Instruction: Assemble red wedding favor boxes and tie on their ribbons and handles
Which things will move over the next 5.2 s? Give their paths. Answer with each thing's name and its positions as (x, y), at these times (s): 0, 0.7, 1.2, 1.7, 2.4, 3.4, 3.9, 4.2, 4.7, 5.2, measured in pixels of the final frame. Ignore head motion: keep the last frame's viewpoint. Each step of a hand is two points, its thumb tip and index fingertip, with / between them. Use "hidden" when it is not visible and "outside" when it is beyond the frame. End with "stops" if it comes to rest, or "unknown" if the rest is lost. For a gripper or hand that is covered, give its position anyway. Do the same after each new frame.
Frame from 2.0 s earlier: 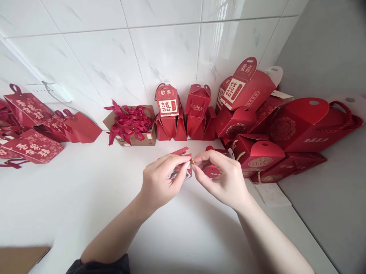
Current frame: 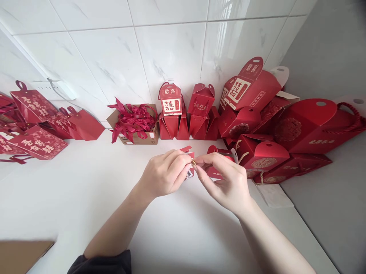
red favor box with cartoon couple: (185, 164) (185, 164) (185, 164) (185, 164) (185, 164) (181, 165) (182, 167) (183, 168) (183, 169) (186, 172)
gold handle strip: (193, 162) (194, 165) (190, 167) (181, 171) (182, 157) (187, 144) (190, 138) (182, 144) (187, 140) (189, 140)
left hand: (185, 165)/(191, 165) (186, 166)/(192, 167) (188, 170)/(187, 173) (186, 162)/(185, 165) (175, 142)/(173, 144) (178, 152)/(181, 150) (176, 159)/(180, 144) (178, 158)/(184, 155) (181, 154)/(184, 159) (186, 161)/(185, 164)
right hand: (199, 167)/(196, 167) (197, 171)/(199, 170) (197, 172)/(194, 174) (193, 167)/(192, 168) (186, 172)/(189, 178) (190, 159)/(189, 163) (195, 154)/(193, 154) (194, 157)/(190, 156) (194, 154)/(191, 155) (189, 156)/(190, 157)

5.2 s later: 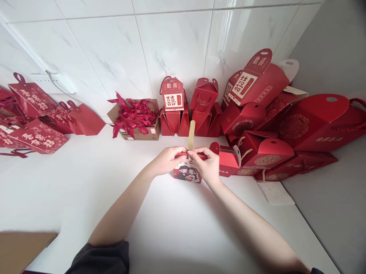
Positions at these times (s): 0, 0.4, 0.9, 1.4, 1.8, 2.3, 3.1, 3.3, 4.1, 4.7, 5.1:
gold handle strip: (191, 136) (191, 137) (185, 138) (186, 137) (186, 138) (187, 139) (178, 143) (177, 146) (183, 140) stops
left hand: (188, 157)/(186, 161) (188, 153)/(186, 159) (184, 150)/(181, 155) (184, 151)/(182, 157) (184, 152)/(182, 157) (184, 153)/(182, 158) (186, 157)/(184, 161) (186, 157)/(185, 160) (185, 151)/(179, 162) (186, 157)/(183, 160) (187, 157)/(182, 161)

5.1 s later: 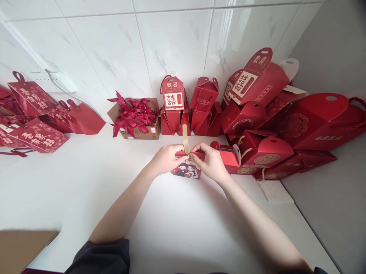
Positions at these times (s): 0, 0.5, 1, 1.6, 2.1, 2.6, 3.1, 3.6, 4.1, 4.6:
red favor box with cartoon couple: (187, 165) (187, 166) (188, 166) (185, 172) (184, 174) (183, 173) (185, 168) (183, 167) (184, 166) (184, 164)
gold handle strip: (185, 140) (189, 142) (189, 141) (190, 146) (189, 147) (191, 147) (204, 152) (199, 153) (198, 155) (190, 154)
left hand: (187, 156)/(182, 160) (187, 157)/(180, 160) (190, 158)/(183, 159) (187, 166)/(186, 164) (186, 168)/(185, 162) (184, 163)/(183, 149) (185, 163)/(188, 167) (182, 155)/(187, 157) (184, 154)/(187, 156) (182, 151)/(185, 155)
right hand: (193, 155)/(193, 155) (193, 157)/(194, 156) (193, 155)/(195, 155) (192, 158)/(188, 157) (189, 164)/(186, 165) (189, 161)/(187, 164) (190, 158)/(190, 159) (188, 158)/(187, 155) (191, 157)/(189, 157) (193, 163)/(192, 164)

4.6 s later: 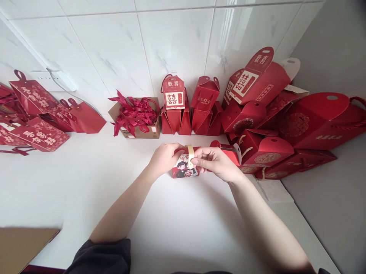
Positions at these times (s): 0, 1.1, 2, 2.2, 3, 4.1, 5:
gold handle strip: (190, 153) (205, 152) (193, 145) stops
left hand: (182, 150)/(185, 154) (189, 156)/(187, 162) (184, 152)/(182, 160) stops
right hand: (193, 161)/(193, 163) (195, 156)/(195, 160) (194, 153)/(194, 155) (194, 154)/(193, 155) (196, 155)/(195, 155) (198, 155)/(200, 157) (196, 155)/(195, 155)

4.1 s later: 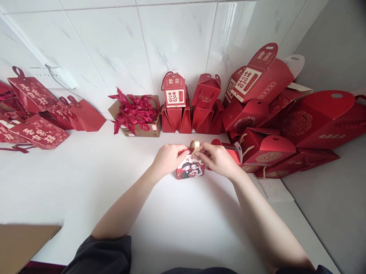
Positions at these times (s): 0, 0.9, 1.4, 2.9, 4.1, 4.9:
right hand: (198, 154)/(200, 156) (196, 154)/(195, 153) (197, 154)/(197, 154) (193, 152)/(195, 153) (194, 150)/(195, 148) (195, 149)/(194, 147)

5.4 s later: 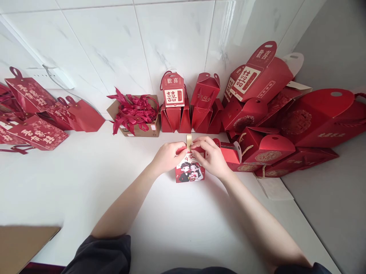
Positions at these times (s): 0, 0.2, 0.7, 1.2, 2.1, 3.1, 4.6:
gold handle strip: (189, 142) (189, 141) (190, 141) (191, 143) (191, 144) (189, 144) (187, 149)
left hand: (186, 150)/(178, 155) (186, 150)/(178, 155) (186, 150)/(179, 156) (190, 154)/(182, 157) (188, 154)/(182, 158) (187, 152)/(182, 158) (188, 156)/(190, 154)

